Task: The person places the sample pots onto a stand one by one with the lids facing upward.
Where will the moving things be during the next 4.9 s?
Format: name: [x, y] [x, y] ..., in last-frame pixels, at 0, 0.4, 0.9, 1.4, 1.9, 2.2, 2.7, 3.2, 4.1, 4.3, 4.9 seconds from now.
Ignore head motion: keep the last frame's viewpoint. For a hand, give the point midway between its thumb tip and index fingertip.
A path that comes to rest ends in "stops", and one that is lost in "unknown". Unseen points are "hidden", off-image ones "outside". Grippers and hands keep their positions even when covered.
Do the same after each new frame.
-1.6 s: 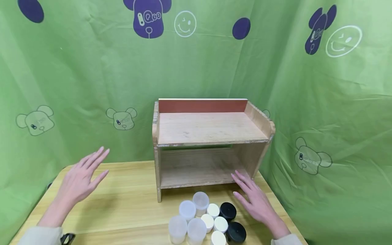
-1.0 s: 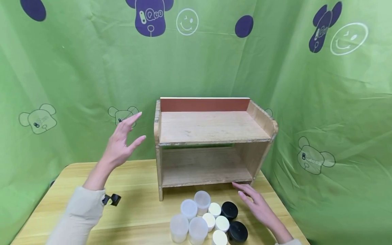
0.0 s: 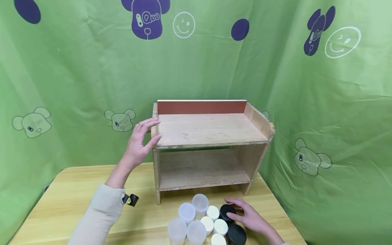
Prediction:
black sample pot: [227, 213] [227, 213] [227, 213] [227, 212] [227, 211] [226, 211] [227, 209] [228, 203] [222, 187] [219, 183] [207, 168]
right hand: [236, 205] [234, 205] [234, 204] [235, 206] [235, 206] [235, 207] [236, 204] [236, 198] [233, 182] [229, 177] [218, 164]

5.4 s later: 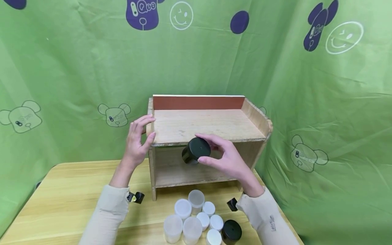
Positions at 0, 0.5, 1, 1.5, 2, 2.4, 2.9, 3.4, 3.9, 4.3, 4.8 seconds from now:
black sample pot: [196, 151] [189, 130] [178, 113] [170, 105] [167, 105] [166, 107] stops
right hand: [207, 147] [200, 124] [187, 107] [179, 99] [175, 99] [176, 100] [175, 101] [175, 101] [175, 101] [176, 102] [179, 108]

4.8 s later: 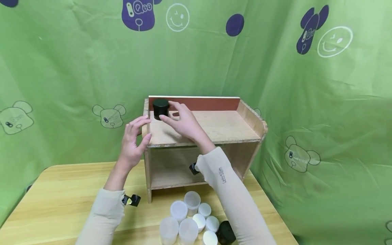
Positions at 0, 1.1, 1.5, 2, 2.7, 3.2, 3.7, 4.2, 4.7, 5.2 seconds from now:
black sample pot: [225, 233] [225, 233] [225, 233] [225, 233] [226, 231] [228, 228] [232, 216] [230, 202] [226, 187] [216, 171]
right hand: [175, 108] [206, 186] [228, 200] [235, 217] [234, 226] [237, 222] [238, 209] [237, 197] [232, 183] [223, 166]

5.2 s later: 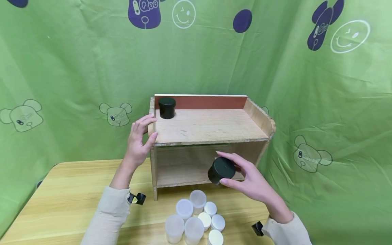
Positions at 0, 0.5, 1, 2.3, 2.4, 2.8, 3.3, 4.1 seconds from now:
black sample pot: [221, 171] [207, 152] [193, 132] [170, 114] [170, 114] [169, 116] stops
right hand: [229, 166] [215, 147] [201, 126] [179, 109] [179, 109] [178, 111] stops

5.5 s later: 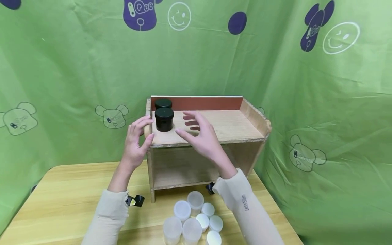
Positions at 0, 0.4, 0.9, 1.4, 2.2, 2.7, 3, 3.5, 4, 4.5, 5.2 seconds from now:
small white sample pot: [208, 210] [208, 210] [208, 210] [208, 210] [208, 210] [209, 206] [209, 205] [210, 204] [211, 198] [211, 189] [206, 164]
right hand: [190, 121] [197, 144] [209, 171] [219, 192] [218, 204] [219, 201] [219, 201] [219, 200] [221, 195] [221, 186] [218, 163]

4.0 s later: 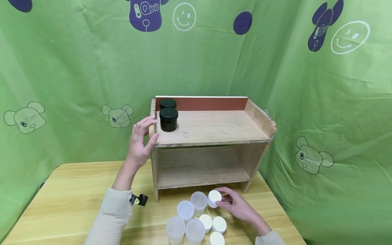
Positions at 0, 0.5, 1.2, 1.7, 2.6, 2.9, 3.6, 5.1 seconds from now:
small white sample pot: [214, 199] [215, 190] [210, 165] [204, 133] [190, 101] [187, 101] [184, 105] [183, 109]
right hand: [224, 196] [225, 187] [222, 163] [215, 133] [200, 99] [197, 99] [195, 103] [195, 105]

